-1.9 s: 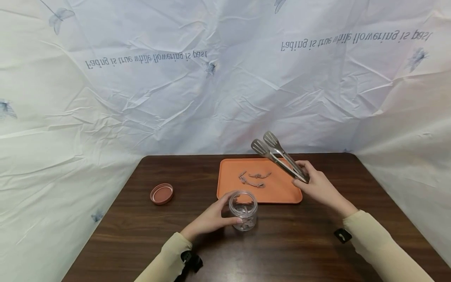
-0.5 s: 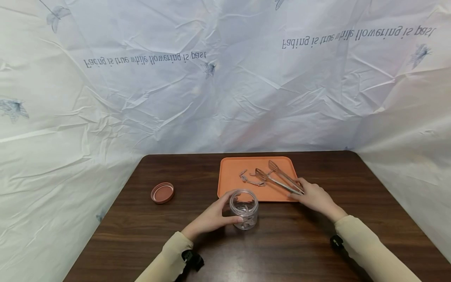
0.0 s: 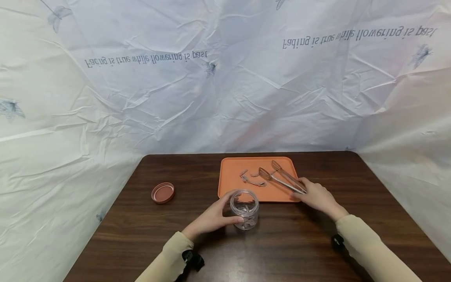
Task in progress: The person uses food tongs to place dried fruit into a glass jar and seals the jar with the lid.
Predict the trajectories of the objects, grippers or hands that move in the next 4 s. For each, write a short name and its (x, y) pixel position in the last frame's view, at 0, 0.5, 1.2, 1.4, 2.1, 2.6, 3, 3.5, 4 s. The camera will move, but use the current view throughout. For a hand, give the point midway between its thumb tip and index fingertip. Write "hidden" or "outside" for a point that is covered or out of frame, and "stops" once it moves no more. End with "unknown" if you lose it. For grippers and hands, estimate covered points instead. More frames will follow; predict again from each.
metal food tongs: (284, 179) (288, 180) (288, 181) (288, 181) (288, 184) (289, 183) (288, 181) (289, 173) (291, 169)
small dried fruit strip: (271, 173) (271, 173) (271, 173) (271, 173) (272, 174) (272, 174) (271, 171) (268, 159) (264, 153)
right hand: (297, 188) (300, 191) (301, 192) (301, 191) (301, 194) (300, 194) (300, 192) (300, 184) (304, 180)

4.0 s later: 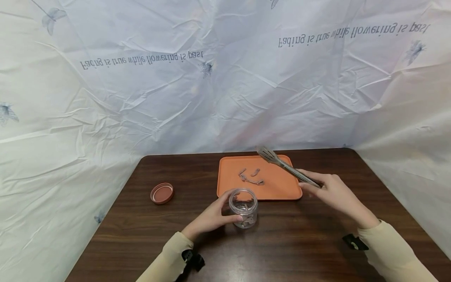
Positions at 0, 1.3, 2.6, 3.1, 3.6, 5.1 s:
metal food tongs: (288, 167) (284, 194) (273, 197) (274, 196) (272, 196) (275, 161)
small dried fruit strip: (261, 151) (243, 190) (241, 199) hidden hidden hidden
right hand: (301, 178) (300, 201) (290, 201) (289, 202) (286, 201) (288, 170)

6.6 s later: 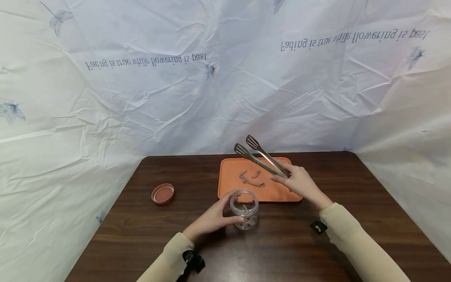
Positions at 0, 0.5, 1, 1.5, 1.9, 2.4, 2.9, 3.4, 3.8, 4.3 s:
metal food tongs: (263, 158) (257, 170) (255, 175) (255, 176) (254, 178) (253, 179) (253, 173) (260, 167) (266, 154) (271, 153)
short thick dried fruit strip: (245, 180) (245, 180) (245, 180) (244, 181) (244, 181) (244, 182) (245, 176) (248, 167) (253, 155) (252, 154)
right hand: (274, 169) (268, 178) (267, 182) (267, 184) (264, 185) (263, 186) (263, 183) (269, 177) (277, 163) (283, 164)

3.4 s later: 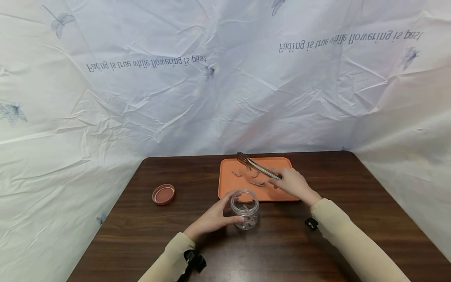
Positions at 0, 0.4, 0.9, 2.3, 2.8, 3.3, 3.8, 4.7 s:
metal food tongs: (259, 167) (266, 154) (270, 152) (265, 203) (264, 203) (263, 201) (262, 201) (280, 165)
short thick dried fruit strip: (248, 167) (252, 154) (252, 153) (247, 206) (246, 205) (246, 204) hidden hidden
right hand: (269, 176) (277, 162) (282, 163) (278, 211) (276, 211) (276, 210) (275, 209) (294, 178)

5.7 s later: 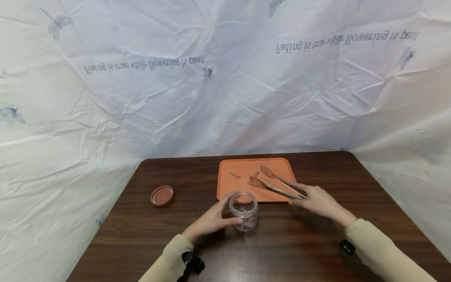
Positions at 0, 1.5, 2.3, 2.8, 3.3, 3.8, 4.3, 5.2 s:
metal food tongs: (278, 184) (278, 192) (283, 174) (282, 165) (277, 167) (277, 176) (276, 194) (271, 205)
long dried fruit strip: (255, 185) (256, 185) (258, 160) (253, 150) (240, 150) (236, 160) (234, 183) (238, 201)
right hand: (292, 193) (290, 201) (295, 183) (294, 175) (293, 179) (295, 187) (292, 203) (286, 213)

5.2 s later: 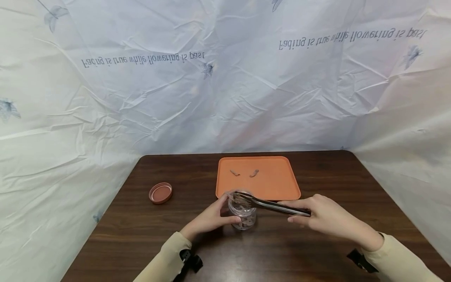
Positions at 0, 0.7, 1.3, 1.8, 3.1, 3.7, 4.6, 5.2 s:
metal food tongs: (271, 205) (270, 204) (271, 204) (274, 177) (272, 175) (270, 179) (272, 180) (268, 179)
curved dried fruit strip: (254, 173) (254, 173) (254, 173) (254, 173) (254, 173) (254, 173) (250, 170) (233, 171)
right hand: (286, 213) (284, 212) (284, 212) (287, 191) (283, 184) (282, 188) (284, 189) (277, 187)

